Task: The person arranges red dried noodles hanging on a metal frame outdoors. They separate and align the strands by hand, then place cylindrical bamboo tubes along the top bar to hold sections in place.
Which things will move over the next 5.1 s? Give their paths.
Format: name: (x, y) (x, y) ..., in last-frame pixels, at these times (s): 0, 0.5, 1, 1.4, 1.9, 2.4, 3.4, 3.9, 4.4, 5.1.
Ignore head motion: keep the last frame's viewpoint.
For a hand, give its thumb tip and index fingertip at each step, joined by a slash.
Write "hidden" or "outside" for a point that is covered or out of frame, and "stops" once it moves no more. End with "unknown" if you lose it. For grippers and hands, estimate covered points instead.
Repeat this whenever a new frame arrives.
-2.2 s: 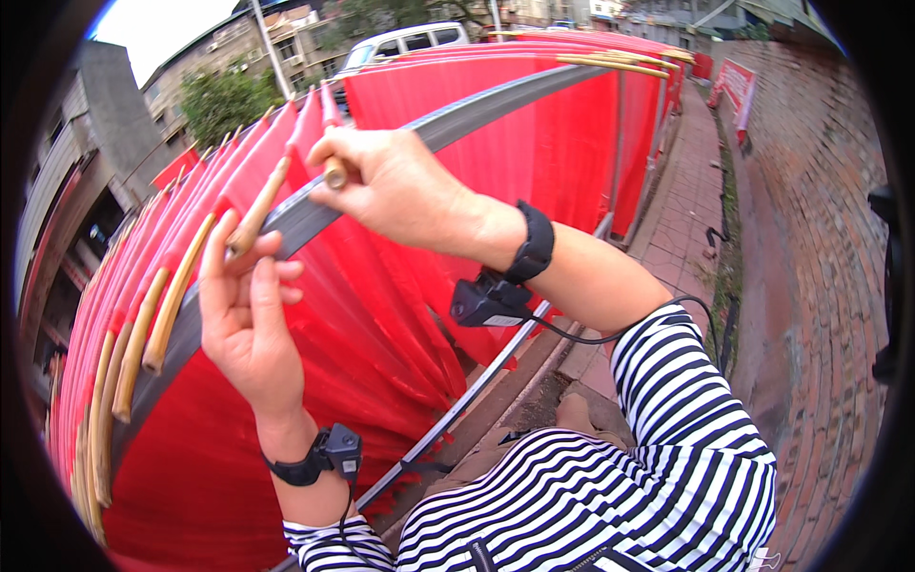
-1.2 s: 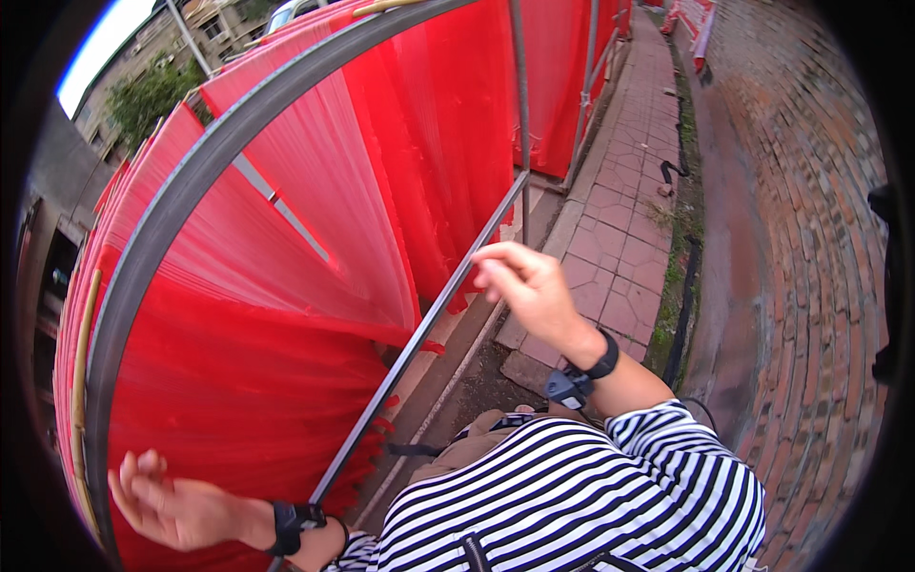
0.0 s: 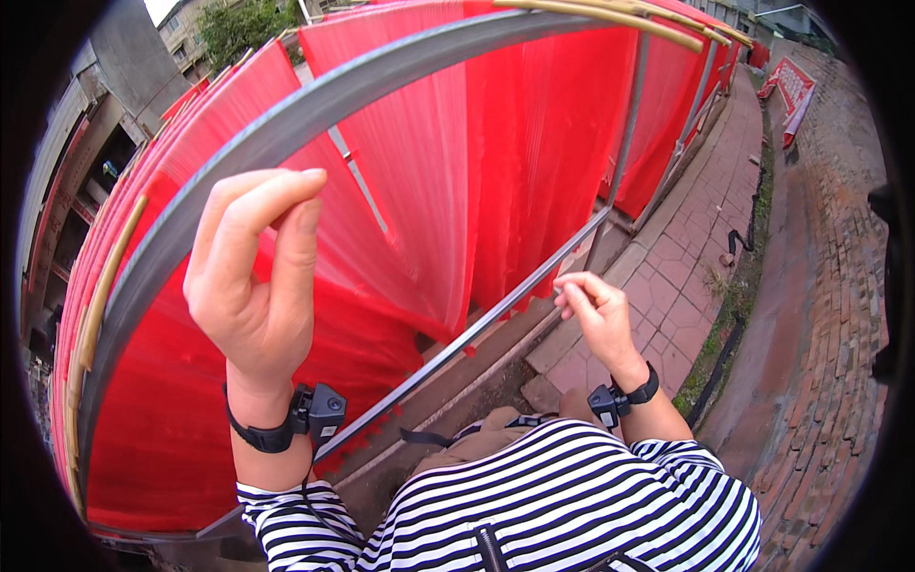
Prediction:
bamboo pole with red noodles: (600, 14) (600, 14) (591, 15) (588, 27) (450, 56) (179, 220) (125, 285) (123, 284) stops
left hand: (311, 198)/(310, 175) (458, 46)/(458, 36) (623, 61)/(635, 8) (616, 34)/(622, 18) (477, 39)/outside (189, 200)/(167, 184) (115, 300)/(107, 278) (113, 309)/(108, 284) (140, 370)/(125, 353) (620, 55)/(608, 8)
right hand: (568, 285)/(557, 283) (631, 299)/(621, 296) (635, 282)/(625, 280) (648, 257)/(639, 257) (612, 261)/(603, 262) (572, 267)/(562, 269) (548, 265)/(537, 264) (553, 263)/(544, 262) (594, 228)/(582, 224) (682, 121)/(671, 117)

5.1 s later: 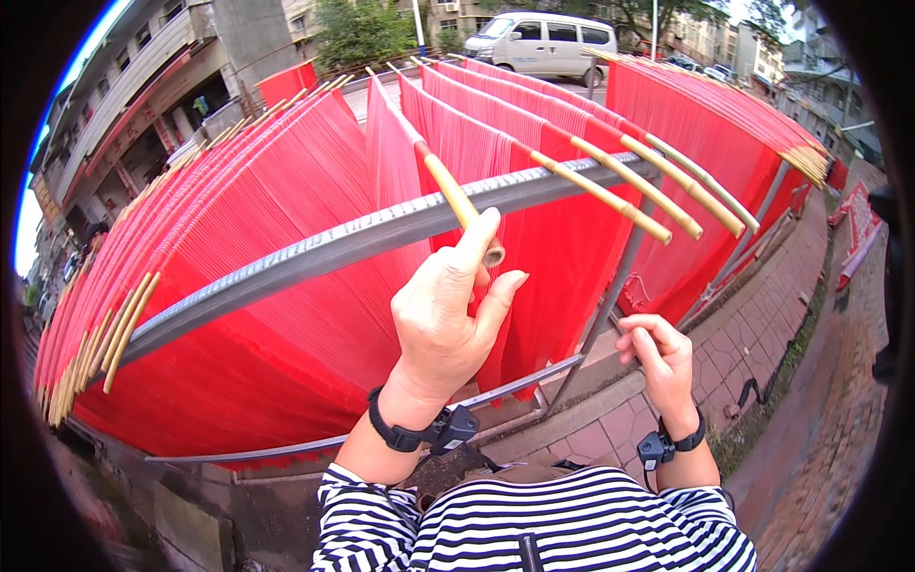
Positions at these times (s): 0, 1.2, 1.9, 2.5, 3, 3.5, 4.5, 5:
bamboo pole with red noodles: (455, 197) (206, 274) (189, 270) stops
bamboo pole with red noodles: (600, 193) (600, 193) (600, 193) (600, 186) (608, 186) (612, 186) (619, 181) (619, 181)
sheet of red noodle strands: (422, 207) (364, 209) (378, 199) (389, 197) (384, 200) (388, 198) (395, 251) (391, 256)
left hand: (510, 274)/(488, 219) (186, 317)/(176, 303) (163, 320)/(156, 307) stops
right hand: (634, 331)/(621, 323) (557, 288)/(544, 292) (612, 239)/(597, 228) (638, 217)/(620, 206) (649, 210)/(641, 186) (647, 212)/(637, 192) (626, 240)/(614, 231) (619, 251)/(608, 242)

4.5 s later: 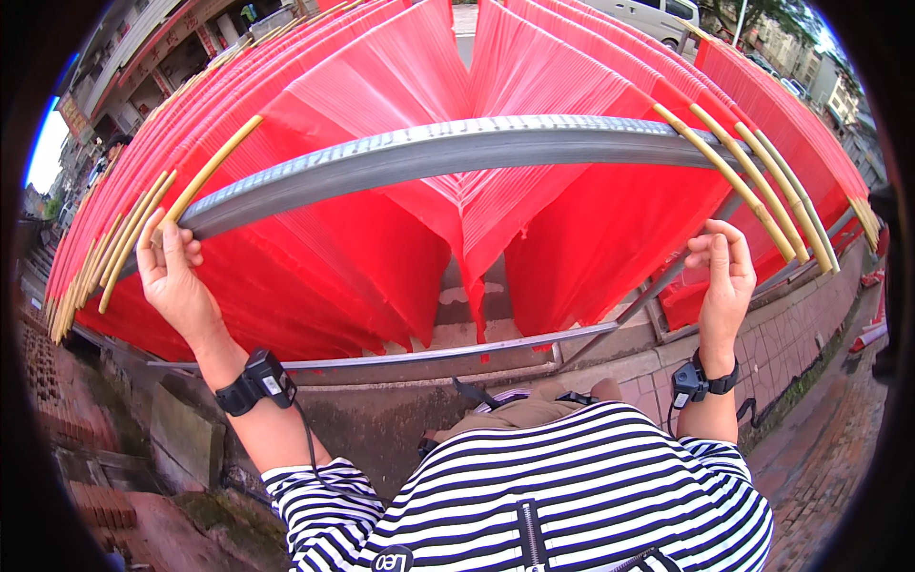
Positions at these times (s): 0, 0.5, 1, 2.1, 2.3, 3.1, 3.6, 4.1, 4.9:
bamboo pole with red noodles: (731, 174) (731, 174) (731, 174) (721, 177) (727, 175) (791, 187) stops
sheet of red noodle strands: (465, 179) (460, 183) (460, 176) (468, 179) (463, 184) (448, 196) (448, 196) (460, 192) (469, 199)
left hand: (168, 226)/(161, 212) (167, 227)/(162, 212) (165, 227)/(158, 213) (162, 231)/(157, 217) (164, 231)/(157, 216) (215, 296)/(217, 285) (389, 243)/(396, 221) (443, 161)/(451, 149) (428, 168)/(436, 151)
right hand: (718, 235)/(707, 222) (710, 245)/(700, 231) (723, 255)/(712, 241) (743, 224)/(743, 183) (740, 201)/(734, 162) (607, 250)/(592, 230) (474, 193)/(465, 164) (468, 168)/(461, 154) (502, 175)/(505, 164)

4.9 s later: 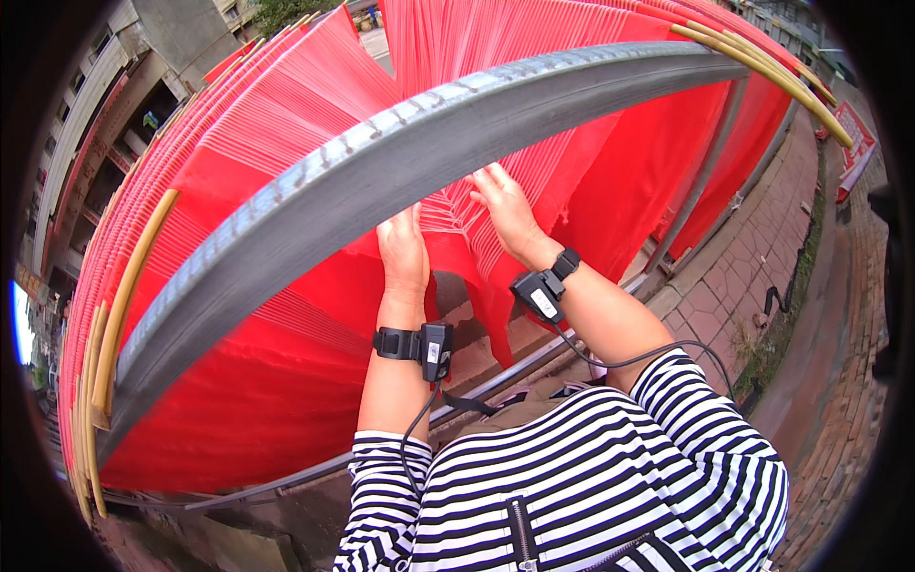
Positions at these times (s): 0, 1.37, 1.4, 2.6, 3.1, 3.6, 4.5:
sheet of red noodle strands: (450, 212) (459, 225) (459, 223) (446, 244) (452, 245) (452, 246) (463, 250)
left hand: (396, 191)/(393, 172) (366, 217)/(356, 199) (366, 216)/(355, 198) (383, 190)/(387, 177) (370, 198)/(374, 184) (354, 208)/(358, 194) (350, 228)/(356, 215)
right hand: (478, 170)/(472, 159) (516, 166)/(507, 158) (514, 167)/(504, 159) (448, 159)/(438, 152) (473, 160)/(464, 153) (493, 155)/(486, 149) (514, 152)/(509, 145)

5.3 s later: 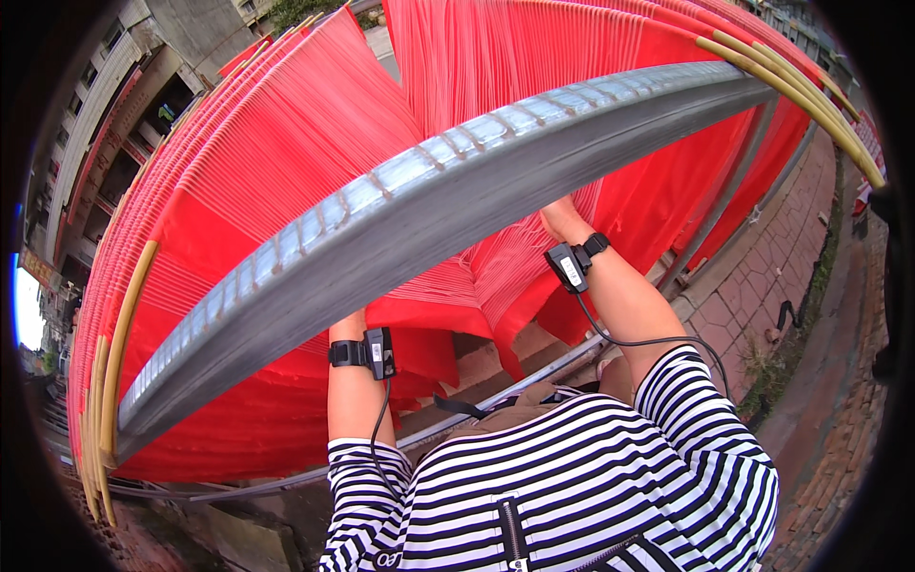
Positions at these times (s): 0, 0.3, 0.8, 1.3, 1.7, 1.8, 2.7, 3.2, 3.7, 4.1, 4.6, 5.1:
sheet of red noodle strands: (466, 266) (469, 262) (467, 254) (474, 246) (462, 228) (458, 225) (427, 175) (447, 206) (456, 221) (468, 236) (478, 259) (470, 262)
left hand: (334, 238)/(333, 222) (330, 239)/(329, 224) (362, 224)/(364, 212) (423, 202)/(418, 187) (437, 192)/(433, 182) (435, 194)/(429, 184) (421, 184)/(415, 175) (401, 200)/(396, 195) (392, 215)/(388, 208) (386, 224)/(384, 217) (384, 229)/(383, 221) (421, 219)/(417, 209)
right hand: (532, 160)/(525, 153) (536, 159)/(530, 152) (520, 163)/(515, 154) (485, 171)/(475, 166) (452, 175)/(444, 174) (450, 171)/(442, 169) (434, 175)/(433, 157) (459, 175)/(460, 157) (477, 175)/(479, 158) (492, 174)/(494, 159) (501, 175)/(503, 159) (467, 192)/(467, 174)

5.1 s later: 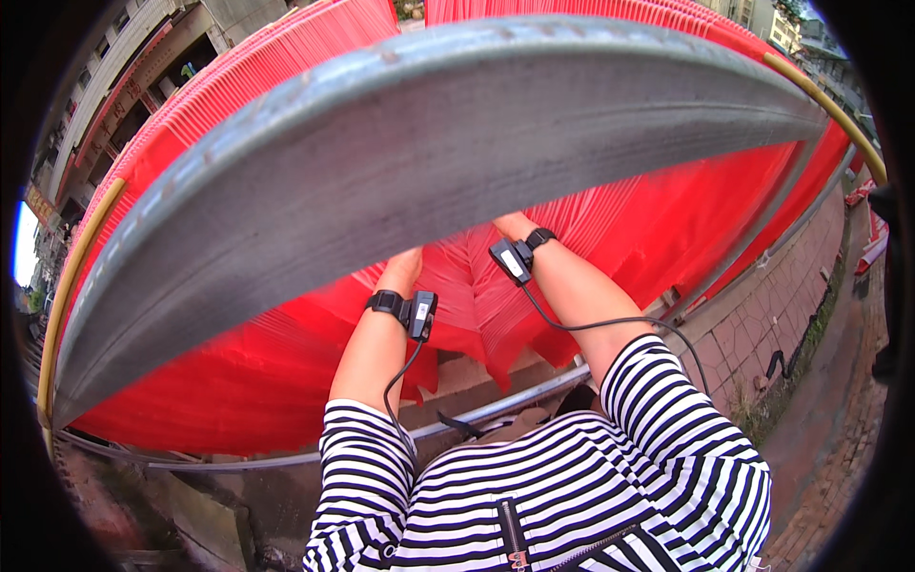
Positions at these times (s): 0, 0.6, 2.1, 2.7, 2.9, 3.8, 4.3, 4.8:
sheet of red noodle strands: (465, 260) (469, 222) (481, 239) (485, 236) (487, 238) (481, 236) (469, 232) (456, 194)
left hand: (421, 205)/(418, 196) (466, 260)/(464, 236) (433, 272)/(428, 255) (424, 276)/(418, 257) (420, 276)/(414, 258) (446, 275)/(436, 252) (459, 267)/(448, 246) (457, 236)/(452, 220)
right hand: (474, 185)/(477, 167) (466, 246)/(463, 236) (526, 249)/(522, 244) (540, 247)/(535, 243) (546, 246)/(541, 242) (527, 247)/(522, 241) (492, 246)/(490, 240) (470, 206)/(472, 197)

